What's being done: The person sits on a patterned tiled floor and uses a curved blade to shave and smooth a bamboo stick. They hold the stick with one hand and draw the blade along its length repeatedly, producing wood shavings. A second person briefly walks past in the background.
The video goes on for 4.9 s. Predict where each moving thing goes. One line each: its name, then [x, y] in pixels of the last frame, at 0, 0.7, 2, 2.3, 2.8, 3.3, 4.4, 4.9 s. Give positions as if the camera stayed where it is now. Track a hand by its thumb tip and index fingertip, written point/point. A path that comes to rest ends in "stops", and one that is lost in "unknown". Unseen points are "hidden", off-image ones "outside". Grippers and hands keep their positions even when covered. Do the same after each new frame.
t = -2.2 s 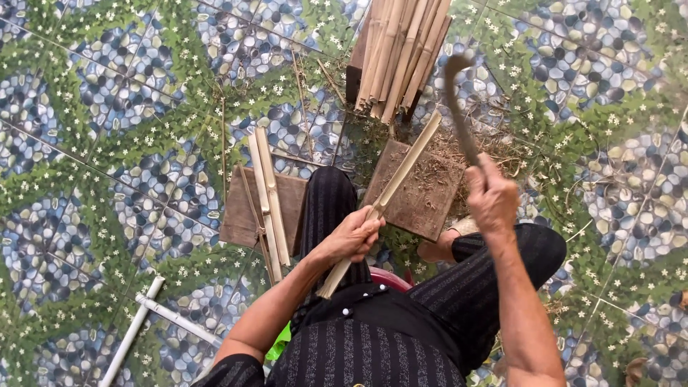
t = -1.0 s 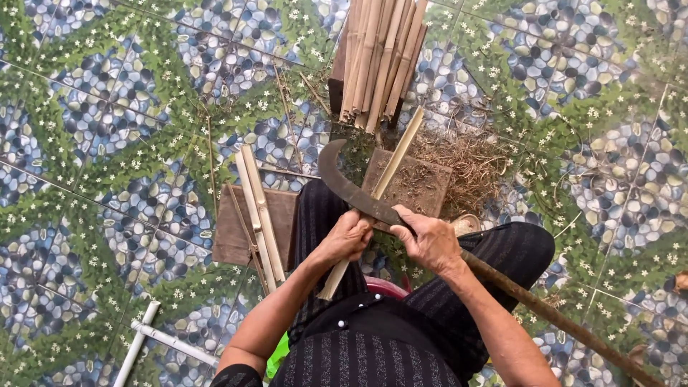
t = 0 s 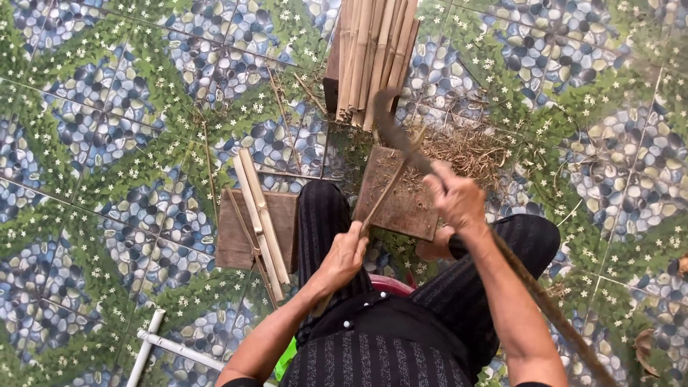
split bamboo stick: [369, 220] [375, 228] [375, 208] [374, 203] [381, 211] [379, 203] [372, 202] [376, 210]
long-handled curved knife: [425, 167] [435, 159] [404, 200] [395, 208] [421, 178] [408, 186] [450, 153] [419, 169]
left hand: [365, 238]/[366, 236] [376, 245]/[377, 248] [380, 222]/[384, 224] [377, 218]/[379, 220] [382, 227]/[385, 227] [381, 220]/[383, 220] [372, 219]/[376, 219] [379, 225]/[382, 224]
right hand: [424, 179]/[429, 166] [436, 173]/[441, 162] [408, 217]/[411, 197] [400, 225]/[404, 204] [423, 191]/[426, 176] [413, 203]/[416, 189] [454, 172]/[455, 159] [419, 184]/[424, 170]

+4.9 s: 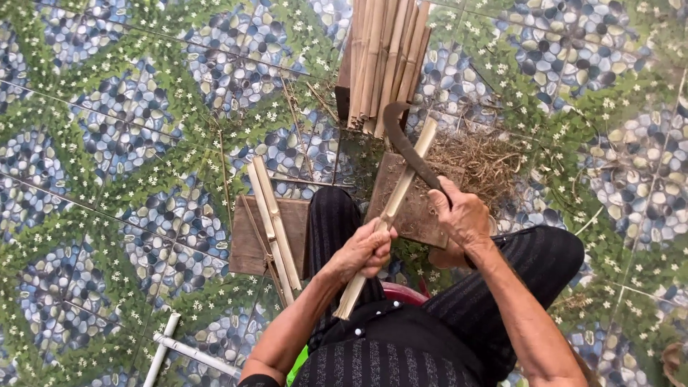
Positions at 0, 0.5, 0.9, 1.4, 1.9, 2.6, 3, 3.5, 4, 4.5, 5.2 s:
split bamboo stick: [387, 218] [389, 218] [380, 219] [389, 223] [384, 220] [384, 221] [385, 225] [383, 216] [372, 216] [385, 202] [388, 200]
long-handled curved knife: [430, 177] [423, 179] [446, 167] [440, 165] [420, 179] [420, 176] [431, 167] [470, 150] [492, 139] [396, 206] [402, 204]
left hand: [390, 234]/[393, 233] [394, 232]/[398, 232] [384, 231]/[389, 230] [393, 239]/[397, 239] [386, 234]/[392, 235] [388, 236]/[393, 237] [386, 240]/[392, 241] [384, 231]/[389, 232] [375, 233]/[380, 229] [390, 225]/[390, 217] [394, 216]/[392, 231]
right hand: [431, 192]/[435, 179] [425, 194]/[429, 182] [448, 179]/[450, 172] [441, 182]/[444, 174] [425, 193]/[428, 182] [422, 191]/[426, 182] [434, 182]/[439, 174] [473, 167]/[473, 162] [489, 154]/[490, 149] [403, 215]/[404, 203] [409, 218]/[410, 205]

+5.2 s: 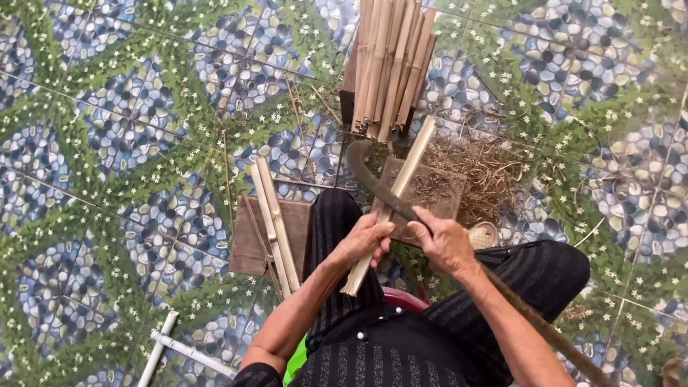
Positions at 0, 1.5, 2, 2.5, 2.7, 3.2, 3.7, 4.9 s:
split bamboo stick: [390, 205] [396, 231] [394, 226] [371, 222] [371, 213] [96, 279] [297, 164] [453, 198]
long-handled curved knife: [404, 210] [446, 166] [431, 179] [511, 151] [497, 153] [423, 190] [436, 186] [436, 211]
left hand: [396, 222]/[393, 236] [401, 249]/[401, 251] [397, 245]/[399, 246] [371, 243]/[374, 245] [375, 233]/[378, 234] [135, 269]/[141, 237] [307, 197]/[316, 196] unknown
right hand: [411, 224]/[412, 211] [445, 181]/[448, 173] [436, 197]/[438, 186] [509, 160]/[499, 165] [500, 165]/[486, 168] [428, 204]/[428, 197] [450, 202]/[437, 198] [444, 210]/[420, 212]

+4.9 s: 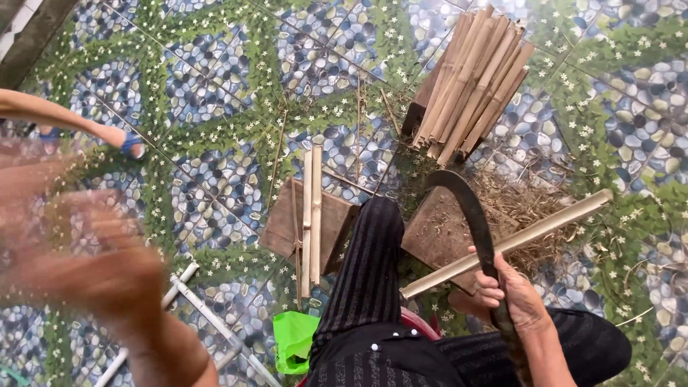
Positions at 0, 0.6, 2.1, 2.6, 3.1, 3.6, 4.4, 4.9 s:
split bamboo stick: [507, 245] [509, 246] [481, 237] [483, 238] [486, 240] [479, 242] [518, 235] [450, 228]
long-handled curved knife: [485, 253] [488, 259] [465, 247] [468, 245] [472, 248] [465, 247] [486, 253] [468, 253]
right hand: [495, 254]/[467, 249] [499, 260]/[467, 252] [475, 248]/[448, 242] [478, 248]/[451, 242] [480, 249]/[454, 245] [475, 249]/[449, 244] [496, 254]/[466, 246] [484, 254]/[451, 246]

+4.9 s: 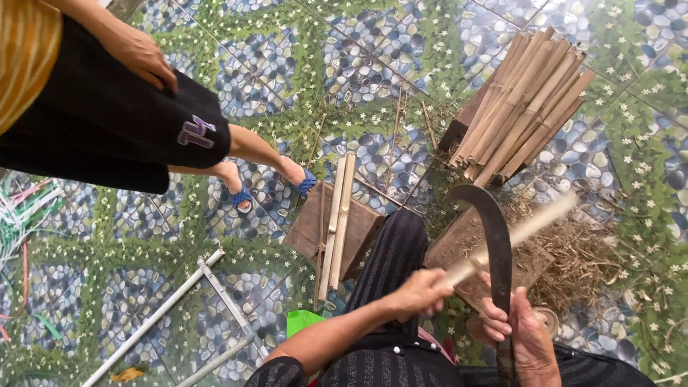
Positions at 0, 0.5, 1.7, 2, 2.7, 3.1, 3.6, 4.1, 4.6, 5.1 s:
split bamboo stick: [484, 256] [399, 210] [384, 176] [232, 148] [408, 182] [430, 216] [464, 237] [455, 246] [461, 254] [460, 263]
long-handled curved knife: [501, 285] [521, 286] [528, 277] [532, 285] [545, 284] [555, 281] [513, 263] [484, 251] [520, 239] [526, 239]
left hand: [450, 288]/[452, 285] [383, 241]/[385, 250] [378, 228]/[386, 233] [312, 217]/[324, 218] [390, 254]/[398, 260] [411, 260]/[413, 266] [434, 271]/[432, 278] [423, 275]/[417, 285] [428, 272]/[421, 286] [427, 278]/[419, 293]
right hand: [518, 289]/[483, 275] [534, 292]/[494, 284] [532, 283]/[501, 285] [535, 295]/[508, 294] [546, 297]/[518, 289] [562, 294]/[531, 286] [512, 284]/[517, 271] [480, 265]/[495, 258] [510, 251]/[520, 246] [515, 248]/[525, 247]

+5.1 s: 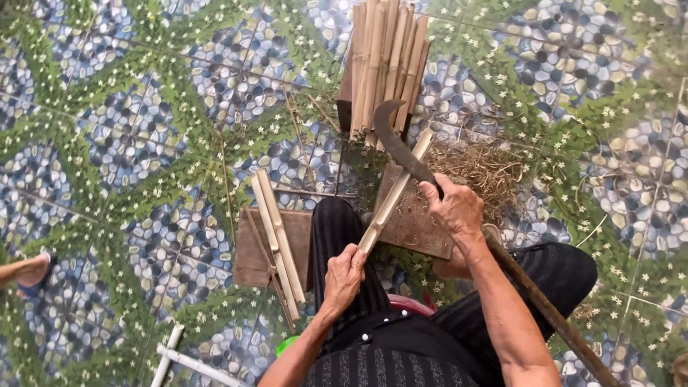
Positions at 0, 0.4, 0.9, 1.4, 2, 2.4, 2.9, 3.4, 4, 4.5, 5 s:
split bamboo stick: [381, 219] [382, 227] [374, 236] [381, 206] [384, 214] [377, 221] [376, 205] [379, 217] [382, 227] [392, 216] [391, 204]
long-handled curved knife: [423, 173] [435, 171] [475, 143] [447, 178] [437, 180] [477, 150] [477, 162] [418, 192] [460, 167] [447, 176] [411, 210]
left hand: [359, 247]/[360, 264] [360, 251]/[359, 266] [352, 268]/[352, 280] [360, 230]/[359, 236] [372, 235]/[362, 242] [361, 249]/[349, 257] [369, 229]/[359, 236] [372, 241]/[361, 247] [376, 245]/[365, 250] [384, 236]/[374, 240] [386, 225]/[377, 231]
right hand: [417, 185]/[427, 180] [430, 181]/[438, 177] [477, 154]/[477, 161] [450, 187]/[452, 184] [430, 193]/[444, 198] [471, 163]/[478, 176] [478, 182]/[473, 179] [418, 208]/[427, 205] [453, 183]/[458, 182] [440, 193]/[446, 189] [414, 223]/[423, 211]

